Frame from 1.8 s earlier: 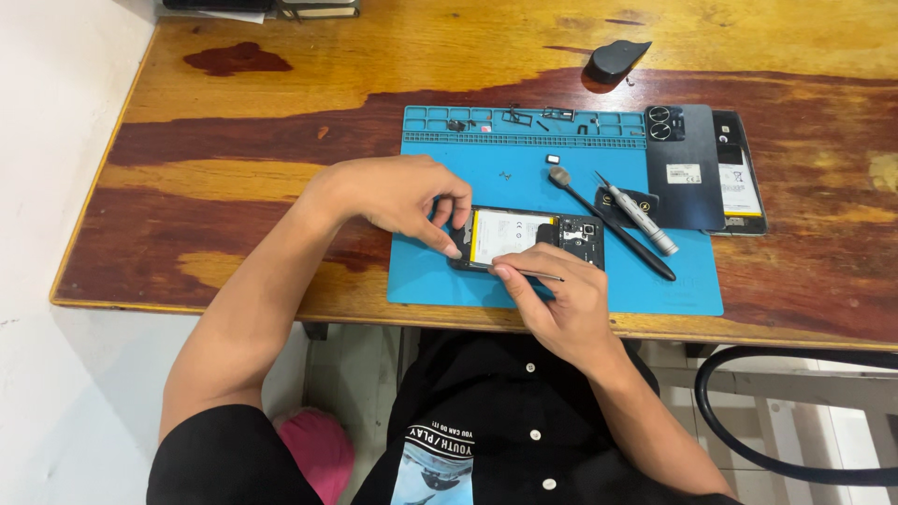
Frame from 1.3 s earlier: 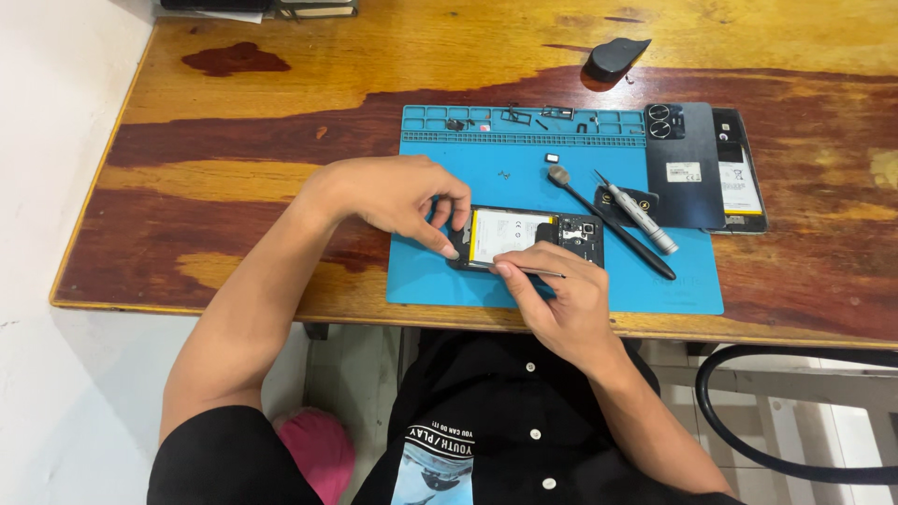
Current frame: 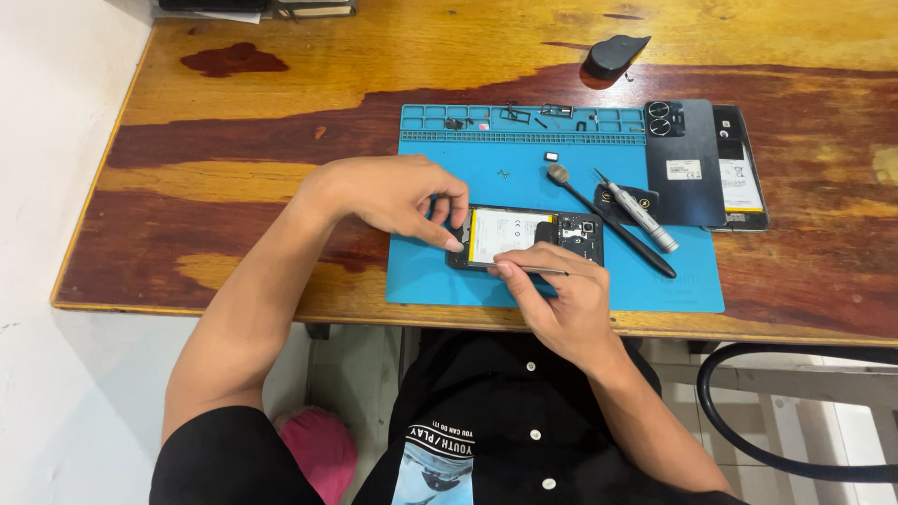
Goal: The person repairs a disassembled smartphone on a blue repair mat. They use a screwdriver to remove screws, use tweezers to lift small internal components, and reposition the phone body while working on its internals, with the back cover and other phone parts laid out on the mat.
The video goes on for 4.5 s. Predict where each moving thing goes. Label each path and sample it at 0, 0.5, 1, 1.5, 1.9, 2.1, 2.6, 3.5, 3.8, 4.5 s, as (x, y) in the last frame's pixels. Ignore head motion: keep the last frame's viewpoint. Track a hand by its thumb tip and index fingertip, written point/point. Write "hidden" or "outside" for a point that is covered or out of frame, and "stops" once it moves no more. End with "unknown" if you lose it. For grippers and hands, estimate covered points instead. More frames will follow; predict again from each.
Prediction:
thin metal pry tool: (519, 268) (516, 269) (515, 268) (511, 267) (510, 265) (502, 257) (454, 229) (472, 224) (462, 226) (456, 230)
left hand: (453, 252)/(450, 229) (451, 259)/(449, 228) (449, 257)/(448, 229) (447, 256)/(449, 229) (452, 254)/(452, 227) (452, 249)/(453, 226) (438, 251)/(449, 246) (447, 254)/(461, 251) (460, 256)/(433, 238) (436, 253)/(443, 249)
right hand: (501, 265)/(498, 257) (500, 266)/(499, 258) (500, 266)/(498, 258) (494, 269)/(493, 260) (492, 262)/(492, 256) (479, 256)/(486, 250) (432, 254)/(461, 243) (446, 238)/(468, 234) (448, 239)/(449, 230) (432, 256)/(445, 242)

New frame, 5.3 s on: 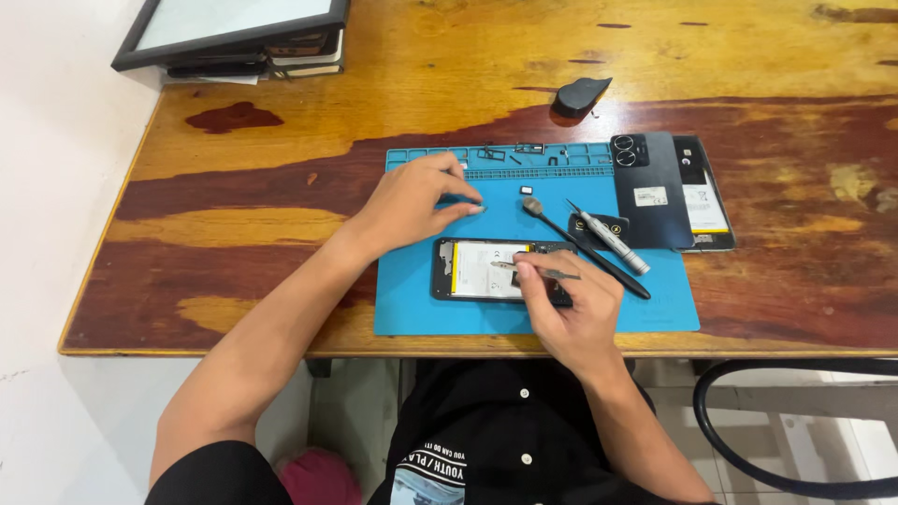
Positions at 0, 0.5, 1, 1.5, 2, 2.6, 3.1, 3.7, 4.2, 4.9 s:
thin metal pry tool: (535, 269) (604, 242) (612, 247) (607, 247) (569, 247) (530, 244) (532, 243) (532, 241) (539, 247) (517, 251)
left hand: (477, 215)/(480, 202) (456, 185)/(445, 179) (463, 228)/(450, 218) (457, 236)/(468, 220) (466, 211)/(460, 211) (468, 189)/(461, 215) (472, 192)/(466, 217) (476, 194)/(468, 217) (475, 198)/(461, 218) (463, 216)/(457, 235)
right hand: (523, 259)/(522, 254) (604, 231)/(593, 227) (606, 236)/(594, 233) (600, 237)/(589, 233) (555, 239)/(547, 229) (531, 246)/(527, 227) (533, 246)/(528, 228) (535, 244)/(530, 227) (536, 245)/(528, 231) (511, 248)/(506, 236)

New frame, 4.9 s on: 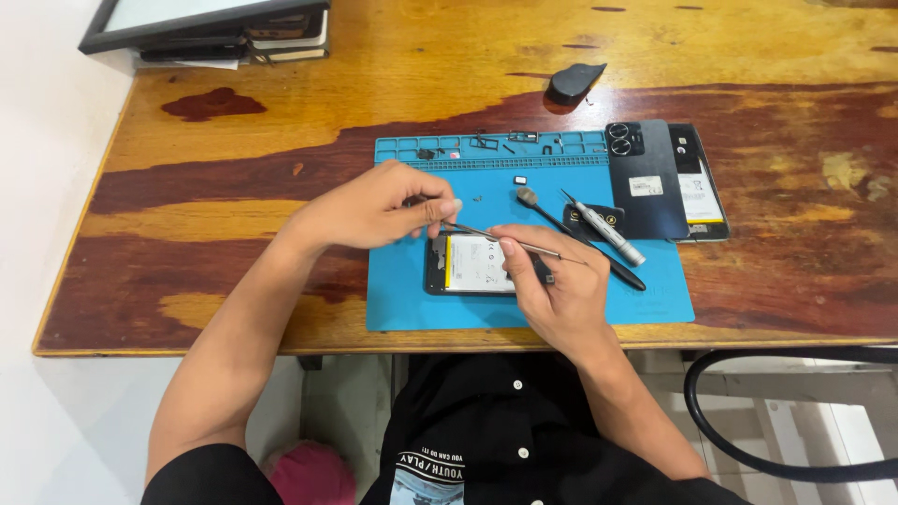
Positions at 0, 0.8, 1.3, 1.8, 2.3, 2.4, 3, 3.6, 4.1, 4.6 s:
thin metal pry tool: (511, 243) (487, 247) (480, 238) (477, 237) (456, 213) (455, 214) (453, 220) (454, 222) (460, 209) (452, 224)
left hand: (455, 207)/(449, 226) (454, 205)/(438, 205) (436, 244)/(427, 214) (438, 241)/(439, 212) (452, 254)/(459, 244) (450, 254)/(457, 245) (449, 256)/(461, 246) (448, 246)/(446, 238) (456, 255)/(446, 232) (442, 247)/(445, 236)
right hand: (505, 239)/(500, 227) (474, 248)/(476, 245) (469, 236)/(475, 237) (465, 238)/(472, 235) (442, 228)/(453, 225) (443, 222)/(456, 224) (447, 228)/(452, 234) (441, 232)/(450, 228) (449, 221)/(459, 220) (444, 227)/(449, 226)

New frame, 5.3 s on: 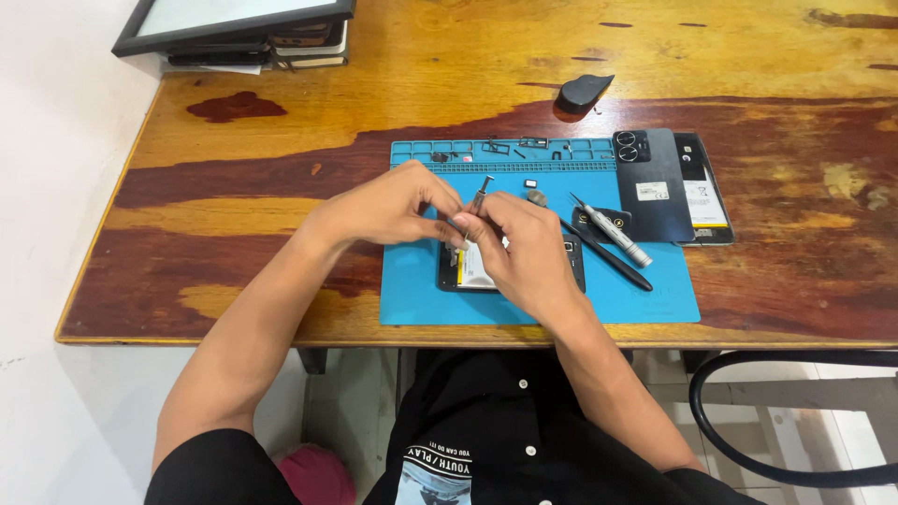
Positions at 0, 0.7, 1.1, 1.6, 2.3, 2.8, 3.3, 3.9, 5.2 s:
thin metal pry tool: (474, 208) (471, 206) (462, 209) (467, 207) (481, 212) (501, 213) (501, 214) stops
left hand: (460, 246)/(456, 234) (464, 252)/(440, 229) (457, 252)/(455, 233) (463, 259)/(450, 234) (460, 251)/(469, 231) (439, 254)/(453, 251) (448, 253)/(449, 249) (434, 252)/(436, 244) (438, 254)/(440, 248)
right hand: (456, 220)/(473, 223) (454, 223)/(467, 218) (449, 234)/(465, 218) (454, 222)/(466, 207) (467, 217)/(460, 209) (497, 200)/(484, 196) (495, 201)/(482, 196) (489, 205)/(476, 199) (485, 207)/(473, 202)

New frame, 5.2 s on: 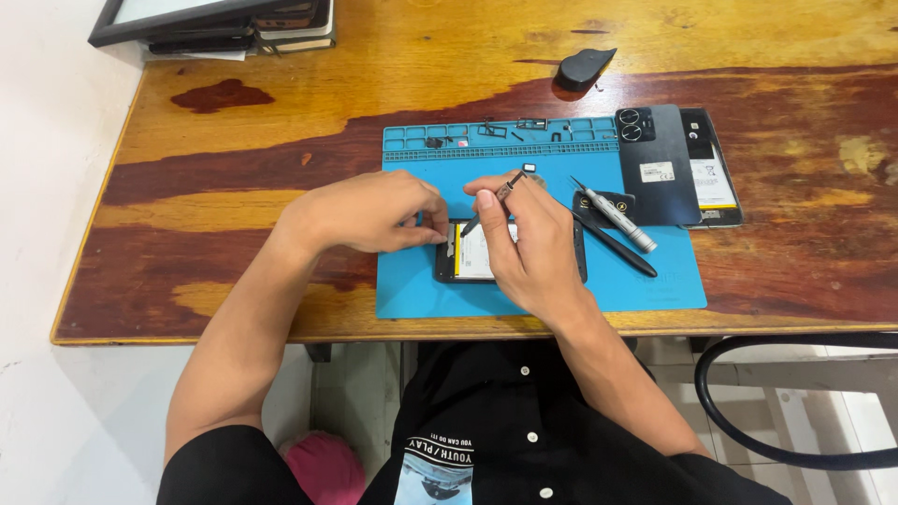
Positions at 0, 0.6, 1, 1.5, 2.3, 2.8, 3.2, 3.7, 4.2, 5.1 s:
thin metal pry tool: (492, 202) (469, 215) (468, 213) (469, 213) (469, 214) (469, 214) (470, 213) (470, 215) (467, 213) (457, 215)
left hand: (437, 243)/(439, 236) (424, 226)/(422, 221) (423, 227)/(418, 220) (425, 227)/(418, 220) (426, 226)/(417, 220) (426, 227)/(418, 221) (427, 226)/(418, 221) (428, 226)/(417, 220) (428, 226)/(430, 213) (436, 242)/(446, 232)
right hand: (482, 194)/(471, 189) (450, 218)/(447, 205) (447, 219)/(444, 207) (450, 220)/(447, 210) (452, 218)/(448, 211) (453, 219)/(452, 213) (451, 218)/(450, 211) (452, 220)/(450, 212) (445, 223)/(450, 211) (445, 227)/(459, 218)

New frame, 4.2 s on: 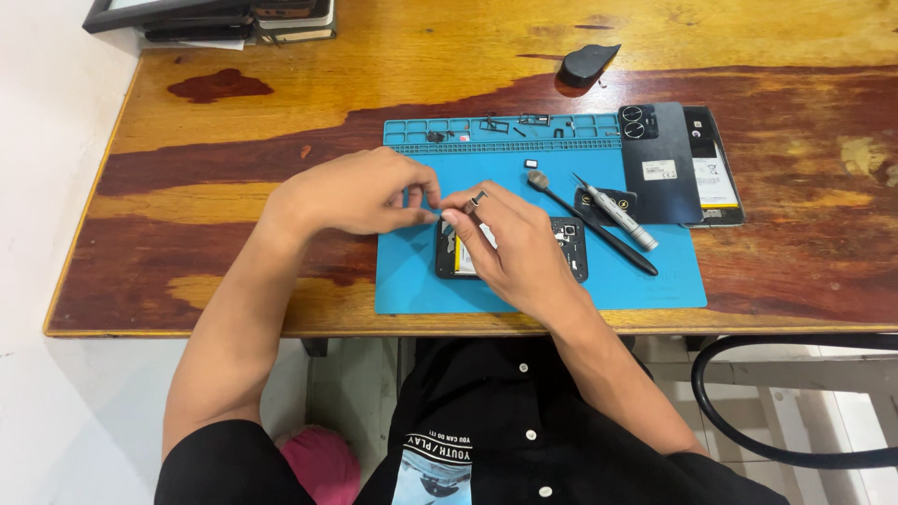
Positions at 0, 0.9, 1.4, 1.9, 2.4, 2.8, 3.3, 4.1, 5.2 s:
thin metal pry tool: (467, 209) (457, 211) (467, 205) (463, 211) (458, 206) (470, 208) (467, 209) (467, 202) (616, 201)
left hand: (427, 221)/(429, 208) (435, 237)/(445, 228) (445, 227)/(455, 215) (438, 232)/(455, 214) (442, 226)/(453, 217) (447, 229)/(463, 215) (457, 231)/(470, 217) (453, 232)/(461, 219) (482, 187)/(478, 180)
right hand: (445, 219)/(450, 206) (445, 222)/(459, 214) (447, 221)/(454, 205) (444, 218)/(463, 214) (446, 220)/(454, 203) (451, 219)/(460, 214) (451, 222)/(455, 210) (454, 219)/(460, 202) (618, 197)/(612, 190)

